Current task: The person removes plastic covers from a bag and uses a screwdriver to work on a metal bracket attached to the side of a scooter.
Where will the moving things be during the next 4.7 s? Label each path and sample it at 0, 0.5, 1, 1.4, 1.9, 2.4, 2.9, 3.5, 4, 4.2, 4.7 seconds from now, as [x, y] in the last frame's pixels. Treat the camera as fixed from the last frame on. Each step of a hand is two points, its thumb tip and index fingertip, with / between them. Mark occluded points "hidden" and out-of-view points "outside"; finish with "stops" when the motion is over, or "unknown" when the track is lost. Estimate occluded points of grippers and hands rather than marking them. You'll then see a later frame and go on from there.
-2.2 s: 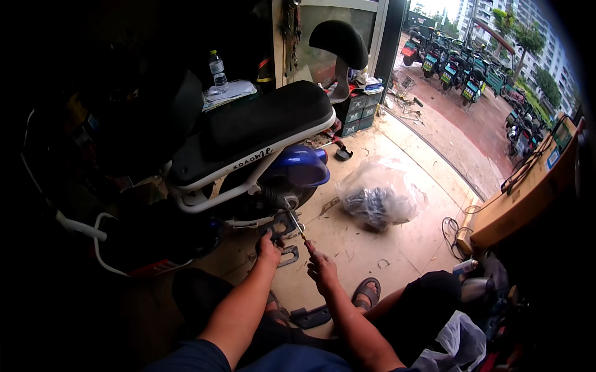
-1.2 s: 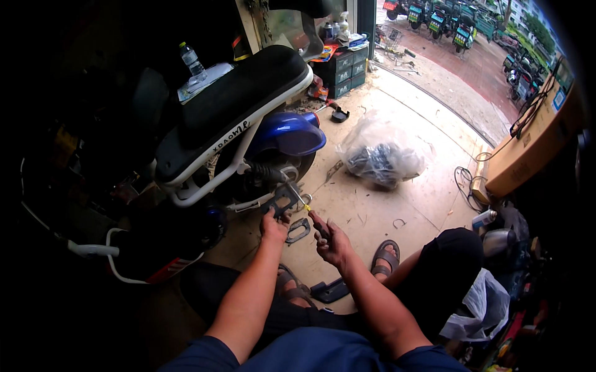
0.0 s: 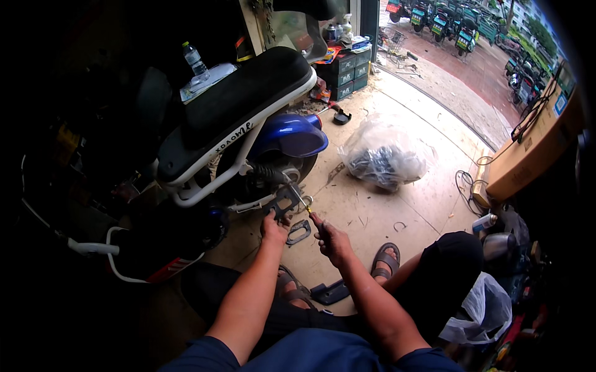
red and yellow screwdriver: [310, 212] [312, 211] [308, 215] [307, 221] [310, 221] [304, 225] [306, 219] stops
left hand: [271, 208]/[278, 208] [269, 216]/[270, 217] [267, 200]/[275, 201] [267, 196]/[275, 197] [272, 195]/[278, 198] [285, 195]/[284, 198] [297, 199]/[287, 192] [279, 207]/[277, 213] stops
right hand: [324, 223]/[317, 226] [323, 222]/[321, 224] [325, 227]/[322, 227] [325, 233]/[323, 231] [327, 234]/[330, 225] [316, 238]/[316, 237] [316, 233]/[315, 233] [315, 233]/[314, 233] [314, 234]/[318, 231] [315, 233]/[321, 229] [316, 233]/[317, 232]

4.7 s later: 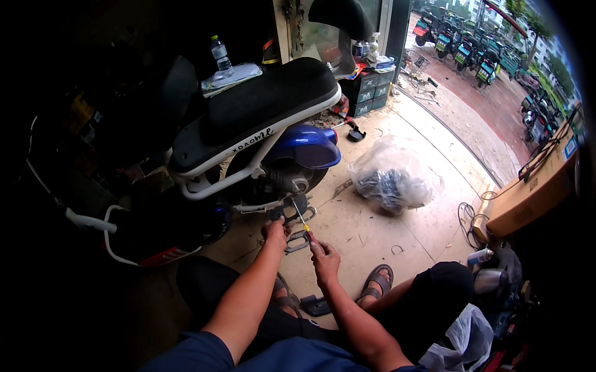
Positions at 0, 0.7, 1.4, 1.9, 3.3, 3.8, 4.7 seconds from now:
left hand: [283, 218]/[282, 217] [280, 216]/[280, 214] [306, 218]/[312, 218] [311, 217]/[316, 218] [324, 228]/[321, 228] [323, 227]/[319, 229] [321, 226]/[317, 229]
right hand: [314, 244]/[315, 244] [317, 242]/[309, 244] [323, 240]/[313, 235] [331, 241]/[318, 239] [333, 240]/[323, 242] [331, 239]/[318, 239] [328, 241]/[315, 242]

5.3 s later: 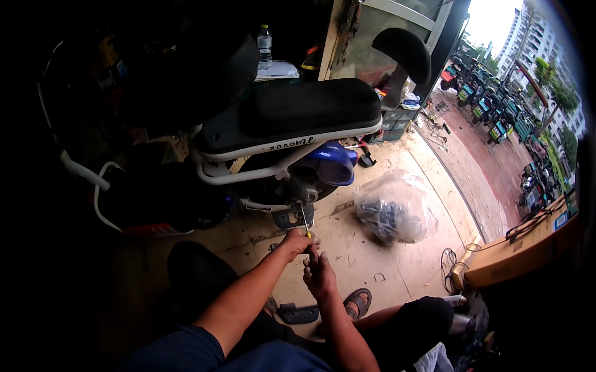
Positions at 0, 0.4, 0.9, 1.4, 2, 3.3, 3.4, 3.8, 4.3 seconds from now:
red and yellow screwdriver: [309, 235] [312, 236] [310, 236] [311, 237] [309, 235] [305, 234] [303, 235] [297, 236] [303, 232]
left hand: [320, 239]/[316, 241] [306, 227]/[307, 230] [289, 220]/[288, 219] [287, 220]/[287, 220] [313, 239]/[318, 238] [315, 224]/[321, 229] [313, 225]/[318, 230] [301, 228]/[299, 235] [313, 225]/[314, 230]
right hand: [324, 256]/[312, 251] [323, 254]/[317, 249] [321, 254]/[309, 250] [309, 253]/[316, 247] [310, 252]/[315, 255] [311, 256]/[312, 259] [307, 256]/[309, 259] [295, 258]/[296, 266] [303, 254]/[305, 259]

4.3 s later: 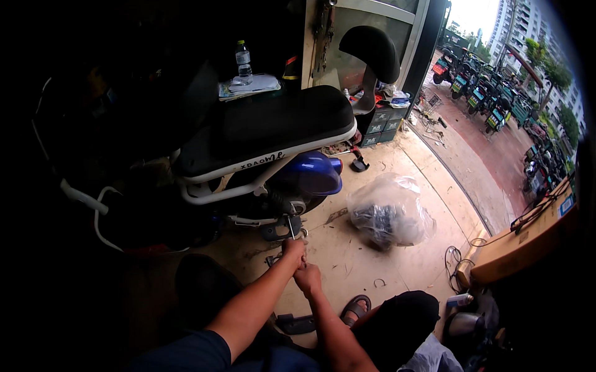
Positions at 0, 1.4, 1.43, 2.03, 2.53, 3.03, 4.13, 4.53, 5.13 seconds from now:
red and yellow screwdriver: [295, 245] [309, 245] [307, 244] [297, 240] [303, 244] [306, 246] [310, 253] [338, 294] [344, 299]
black plastic cover with two screw holes: [297, 325] [297, 325] [297, 325] [297, 325] [297, 325] [297, 325] [297, 325] [301, 322] [312, 312]
left hand: [305, 236]/[307, 242] [306, 232]/[309, 235] [303, 231]/[308, 235] [297, 227]/[304, 232] [303, 229]/[311, 236] [313, 232]/[320, 239] [308, 239]/[313, 246] [290, 318]/[287, 306] [298, 314]/[299, 309]
right hand: [295, 266]/[298, 271] [312, 263]/[315, 265] [312, 262]/[315, 263] [304, 263]/[307, 267] [305, 266]/[308, 268] [308, 267]/[310, 270] [311, 272]/[316, 275] [326, 305]/[330, 308] [329, 308]/[332, 308]

